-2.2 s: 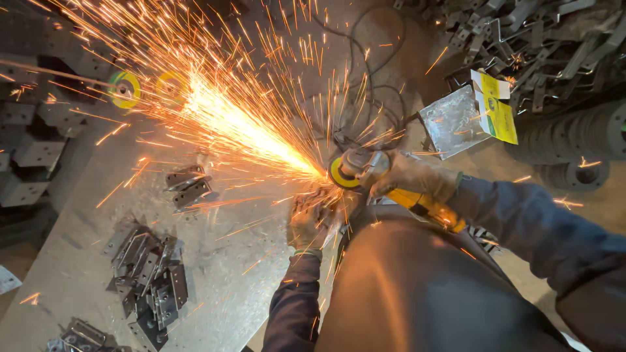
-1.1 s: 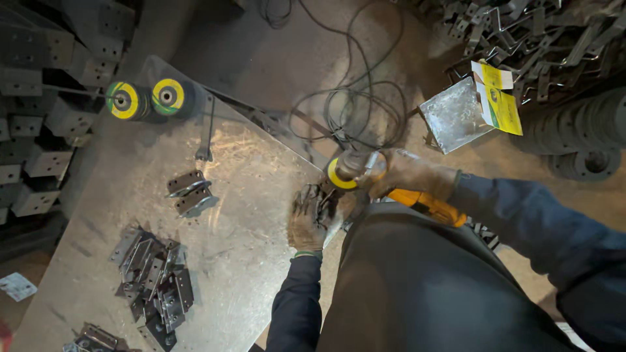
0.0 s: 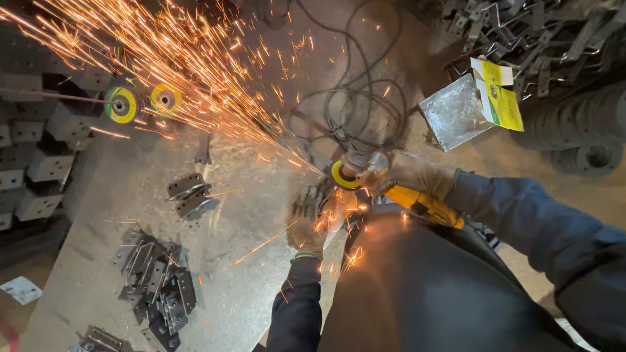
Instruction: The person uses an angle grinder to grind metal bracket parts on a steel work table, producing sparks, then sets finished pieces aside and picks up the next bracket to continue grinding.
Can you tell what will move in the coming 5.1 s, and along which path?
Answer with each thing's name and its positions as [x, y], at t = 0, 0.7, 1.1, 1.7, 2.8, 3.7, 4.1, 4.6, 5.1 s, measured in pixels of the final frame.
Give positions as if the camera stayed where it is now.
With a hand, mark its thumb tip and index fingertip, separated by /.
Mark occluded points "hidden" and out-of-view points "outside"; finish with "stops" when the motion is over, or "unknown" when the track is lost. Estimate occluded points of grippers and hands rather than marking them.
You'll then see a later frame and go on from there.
right hand: [372, 189]/[366, 180] [376, 191]/[373, 193] [372, 192]/[362, 179] [370, 193]/[361, 182] [370, 193]/[361, 180] [370, 192]/[362, 180] [369, 192]/[361, 180] [369, 200]/[367, 156] [369, 192]/[357, 171]

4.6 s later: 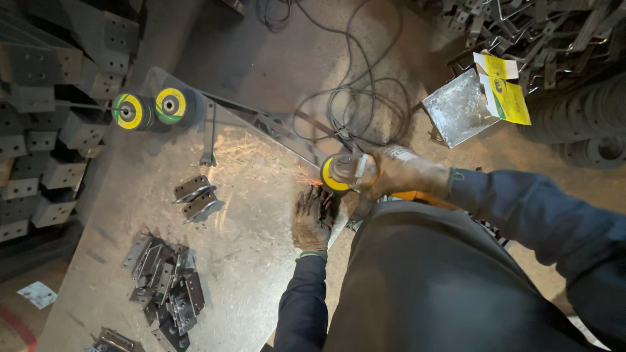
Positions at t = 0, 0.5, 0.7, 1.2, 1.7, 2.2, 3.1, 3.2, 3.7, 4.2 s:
right hand: [373, 198]/[370, 154] [372, 190]/[359, 170] [374, 195]/[365, 166] [370, 191]/[355, 172] [374, 189]/[366, 176] [371, 202]/[363, 161] [373, 193]/[369, 158] [372, 190]/[372, 165] [364, 194]/[353, 165] [369, 188]/[358, 170]

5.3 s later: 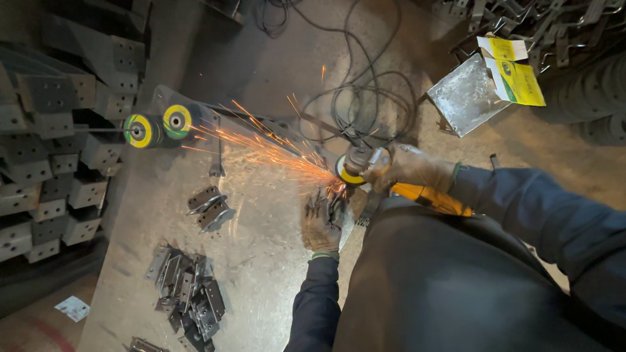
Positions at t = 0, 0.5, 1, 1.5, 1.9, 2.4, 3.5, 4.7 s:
yellow angle grinder: [402, 184] [411, 181] [416, 183] [399, 193] [393, 201] [394, 197] [397, 199] [420, 163]
steel bracket with holes: [335, 198] [333, 196] [330, 200] [329, 207] [329, 208] [327, 209] [327, 203] [304, 203]
left hand: [338, 205]/[330, 192] [335, 205]/[327, 194] [335, 209]/[326, 200] [331, 216]/[326, 207] [331, 217]/[326, 209] [330, 218]/[324, 209] [329, 213]/[323, 204] [305, 224]/[320, 221]
right hand: [378, 190]/[376, 180] [386, 184]/[378, 166] [397, 185]/[385, 163] [380, 195]/[369, 188] [375, 204]/[370, 196] [375, 197]/[365, 190] [378, 202]/[373, 201] [404, 166]/[388, 141]

